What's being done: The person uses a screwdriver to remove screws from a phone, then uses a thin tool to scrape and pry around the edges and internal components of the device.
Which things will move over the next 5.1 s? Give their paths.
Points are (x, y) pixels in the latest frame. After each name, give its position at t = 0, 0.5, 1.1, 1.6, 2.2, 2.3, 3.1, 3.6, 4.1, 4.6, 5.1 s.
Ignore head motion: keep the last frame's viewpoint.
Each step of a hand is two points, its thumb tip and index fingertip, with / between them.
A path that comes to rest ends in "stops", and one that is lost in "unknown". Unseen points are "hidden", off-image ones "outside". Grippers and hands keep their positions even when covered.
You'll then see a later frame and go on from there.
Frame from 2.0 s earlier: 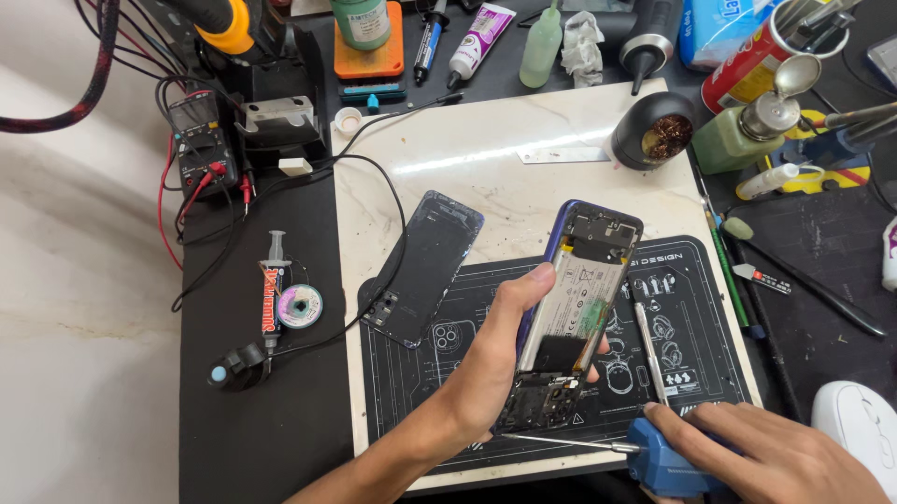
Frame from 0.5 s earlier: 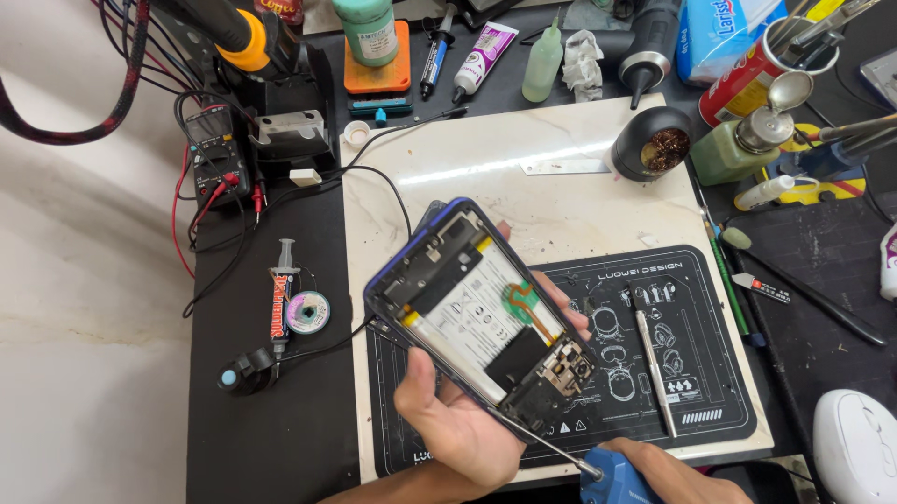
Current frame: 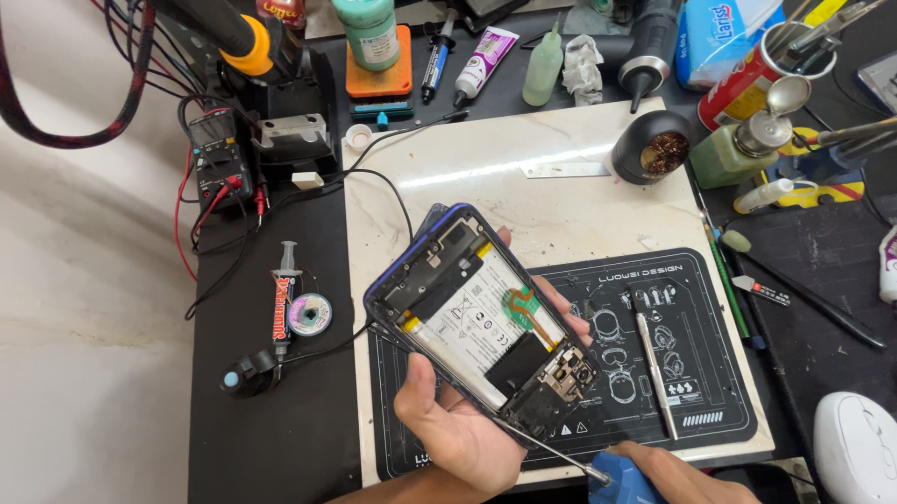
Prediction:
opened purple smartphone: (481, 322) (516, 343) (563, 350) (598, 390) (597, 391) (597, 394) (593, 389) (577, 381) (589, 387) (598, 378) (569, 382)
blue electric screwdriver tool: (625, 484) (627, 483) (675, 473) (718, 479) (719, 482) (718, 480) (717, 480) (749, 448) (718, 424) (659, 402) (700, 334)
left hand: (404, 352)/(504, 244) (446, 363)/(533, 264) (491, 339)/(594, 299) (545, 322)/(647, 343) (545, 318)/(646, 341) (545, 319)/(645, 342) (545, 316)/(642, 346) (559, 335)/(595, 317) (577, 356)/(594, 324) (588, 367)/(603, 324) (546, 314)/(596, 340)
right hand: (633, 489)/(617, 451) (641, 492)/(615, 441) (698, 488)/(656, 438) (759, 495)/(707, 445) (752, 497)/(708, 441) (757, 494)/(711, 437) (755, 496)/(705, 436) (723, 481)/(708, 410) (667, 458)/(671, 363) (603, 451)/(615, 349) (669, 346)/(695, 305)

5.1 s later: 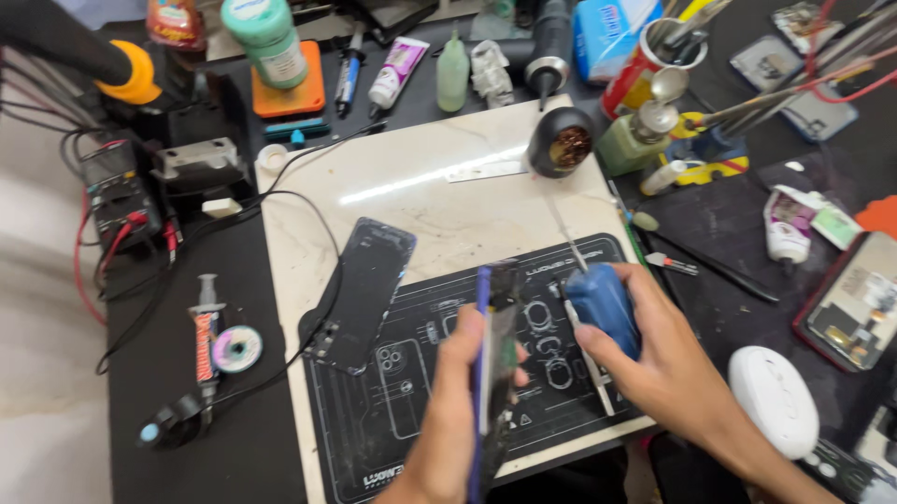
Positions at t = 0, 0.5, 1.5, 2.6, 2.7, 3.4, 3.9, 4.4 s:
opened purple smartphone: (492, 378) (485, 380) (484, 376) (438, 390) (444, 403) (440, 406) (434, 394) (445, 370)
blue electric screwdriver tool: (605, 314) (624, 301) (622, 313) stops
flat metal blade: (485, 171) (485, 171) (485, 171) (447, 201) (446, 206) (515, 300) (442, 385) (435, 382)
left hand: (460, 316)/(517, 333) (512, 406)/(517, 356) (469, 417)/(468, 382) (424, 411)/(418, 389) (427, 421)/(421, 402) (432, 427)/(421, 412) (437, 417)/(411, 409) (436, 415)/(416, 392)
right hand: (580, 329)/(600, 288) (604, 331)/(640, 264) (495, 214)/(485, 189) (458, 210)/(455, 184) (458, 215)/(455, 197) (550, 334)/(550, 293) (491, 415)/(484, 407) (467, 415)/(473, 395)

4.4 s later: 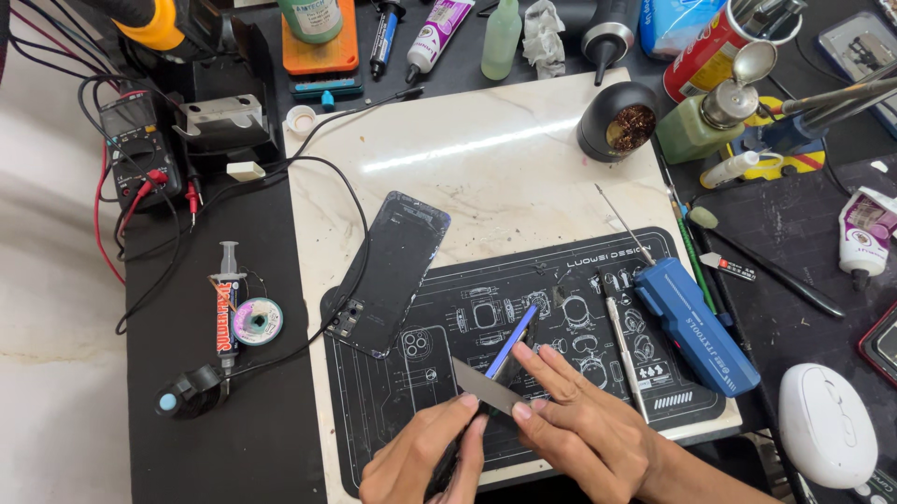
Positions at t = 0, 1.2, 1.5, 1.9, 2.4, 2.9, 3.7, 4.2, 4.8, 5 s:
opened purple smartphone: (493, 371) (468, 390) (468, 390) (466, 389) (466, 387) (477, 387) (477, 400) (477, 418) (472, 440) (477, 432)
flat metal blade: (488, 388) (491, 377) (492, 375) (492, 371) (489, 367) (515, 365) (549, 363) (539, 416) (581, 410) (606, 409)
left hand: (480, 416)/(464, 393) (465, 432)/(480, 392) (465, 429)/(480, 390) (461, 428)/(479, 387) (465, 428)/(478, 384) (470, 418)/(464, 378) (476, 418)/(435, 390) (487, 426)/(432, 405) (501, 439)/(475, 397) (509, 426)/(483, 401)
right hand: (515, 420)/(525, 403) (519, 410)/(523, 388) (520, 408)/(524, 389) (523, 403)/(523, 385) (510, 394)/(517, 387) (560, 351)/(569, 341) (566, 401)/(579, 302) (566, 443)/(556, 376) (602, 422)/(593, 371) (620, 416)/(614, 382)

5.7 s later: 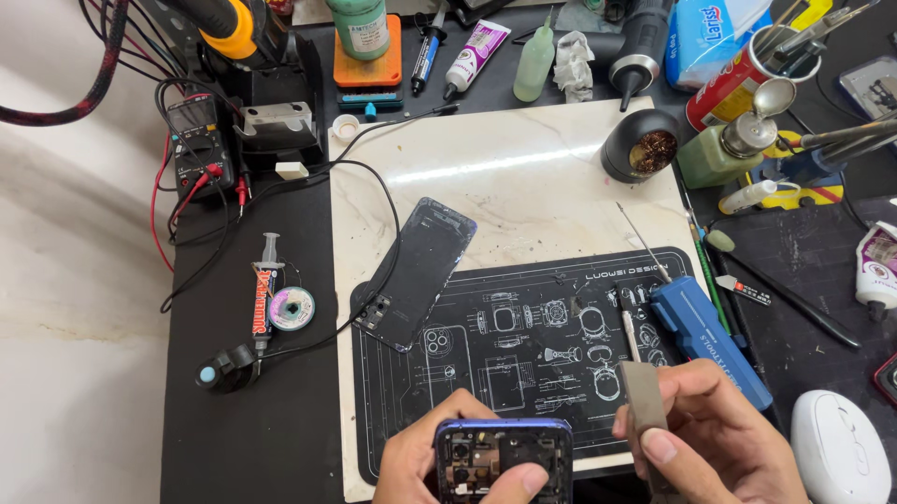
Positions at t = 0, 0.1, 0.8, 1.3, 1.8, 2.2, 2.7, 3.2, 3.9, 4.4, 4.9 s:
opened purple smartphone: (502, 459) (503, 461) (462, 404) stops
flat metal blade: (646, 413) (647, 411) (558, 352) (540, 341) (540, 341) (537, 341) (537, 343) (539, 348) stops
left hand: (533, 461)/(510, 440) (535, 459)/(510, 450) (513, 360)/(489, 342) (516, 358)/(484, 339) (515, 357)/(483, 344) (519, 358)/(487, 341) (517, 359)/(483, 342) (517, 359)/(483, 348) (518, 359)/(490, 346) (514, 359)/(483, 346) (517, 358)/(488, 333)
right hand: (652, 433)/(650, 398) (657, 428)/(653, 394) (599, 392)/(570, 349) (584, 386)/(552, 339) (589, 387)/(554, 342) (586, 389)/(550, 341) (589, 400)/(548, 344) (589, 407)/(552, 349) (591, 408)/(554, 350) (589, 408)/(556, 350) (584, 405)/(557, 351)

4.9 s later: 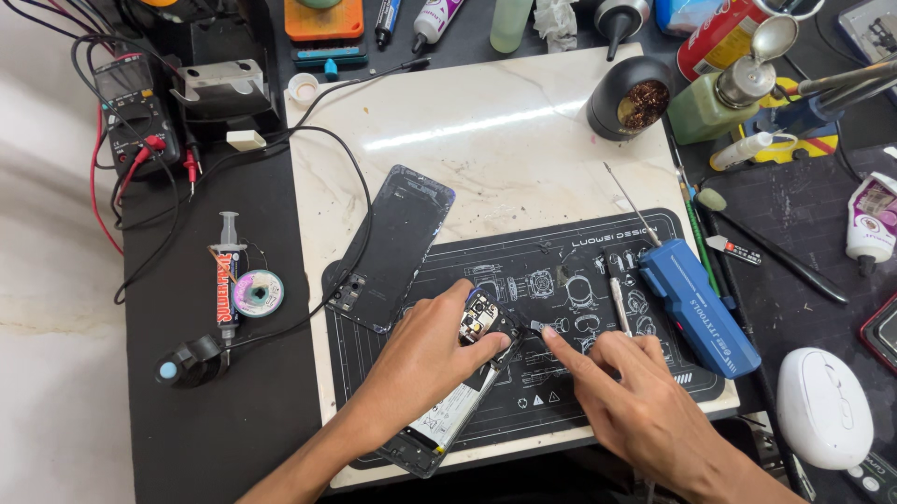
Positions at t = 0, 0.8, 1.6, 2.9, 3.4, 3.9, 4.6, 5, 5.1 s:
flat metal blade: (537, 330) (559, 357) (538, 324) (543, 329) (542, 330) (542, 332) (546, 338) (557, 356) (578, 337)
left hand: (507, 341)/(476, 315) (508, 341)/(470, 329) (510, 335)/(465, 324) (509, 340)/(474, 318) (510, 339)/(477, 317) (508, 341)/(479, 317) (509, 338)/(476, 320) (506, 345)/(468, 332) (506, 344)/(463, 301)
right hand: (578, 384)/(550, 331) (566, 379)/(553, 330) (585, 366)/(549, 323) (576, 381)/(550, 330) (577, 383)/(550, 332) (577, 383)/(551, 332) (571, 385)/(552, 332) (570, 382)/(560, 333) (579, 366)/(577, 320)

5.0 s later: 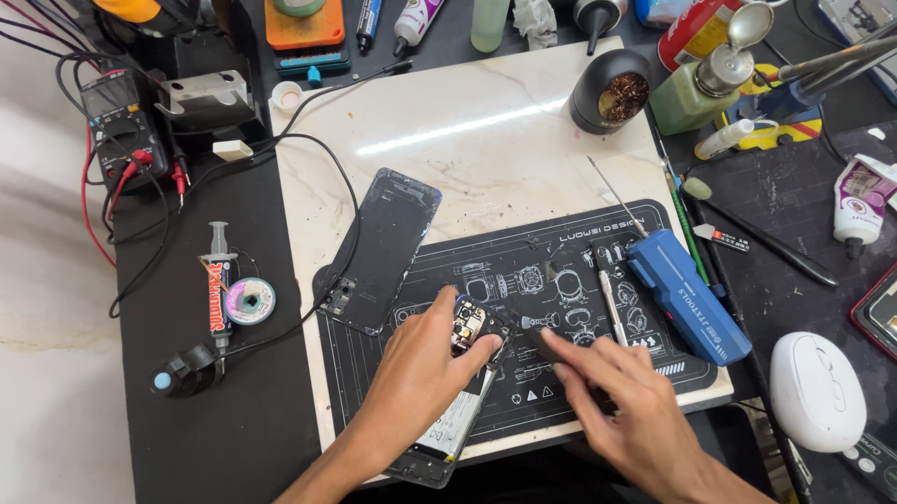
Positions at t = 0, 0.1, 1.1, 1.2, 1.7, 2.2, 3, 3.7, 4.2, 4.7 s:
opened purple smartphone: (455, 399) (453, 402) (479, 342) (483, 340) (483, 343) (483, 343) (481, 339) (486, 350) (505, 375) (506, 374)
flat metal blade: (547, 350) (567, 330) (559, 316) stops
silver precision knife: (612, 308) (612, 308) (649, 358) (634, 404) (577, 398) (580, 389) (578, 377) (586, 391) (572, 387) (575, 393)
left hand: (497, 341)/(460, 329) (497, 340)/(454, 299) (524, 367)/(444, 293) (514, 369)/(448, 287) (511, 369)/(449, 282) (506, 371)/(450, 277) (503, 371)/(452, 277) (505, 385)/(467, 287) (519, 420)/(485, 314) (520, 418)/(483, 316)
right hand: (562, 375)/(550, 327) (571, 359)/(567, 314) (608, 373)/(615, 351) (582, 374)/(588, 358) (546, 392)/(550, 372) (546, 385)/(551, 364) (552, 381)/(554, 360) (559, 393)/(558, 367) (548, 396)/(547, 366) (542, 396)/(546, 371)

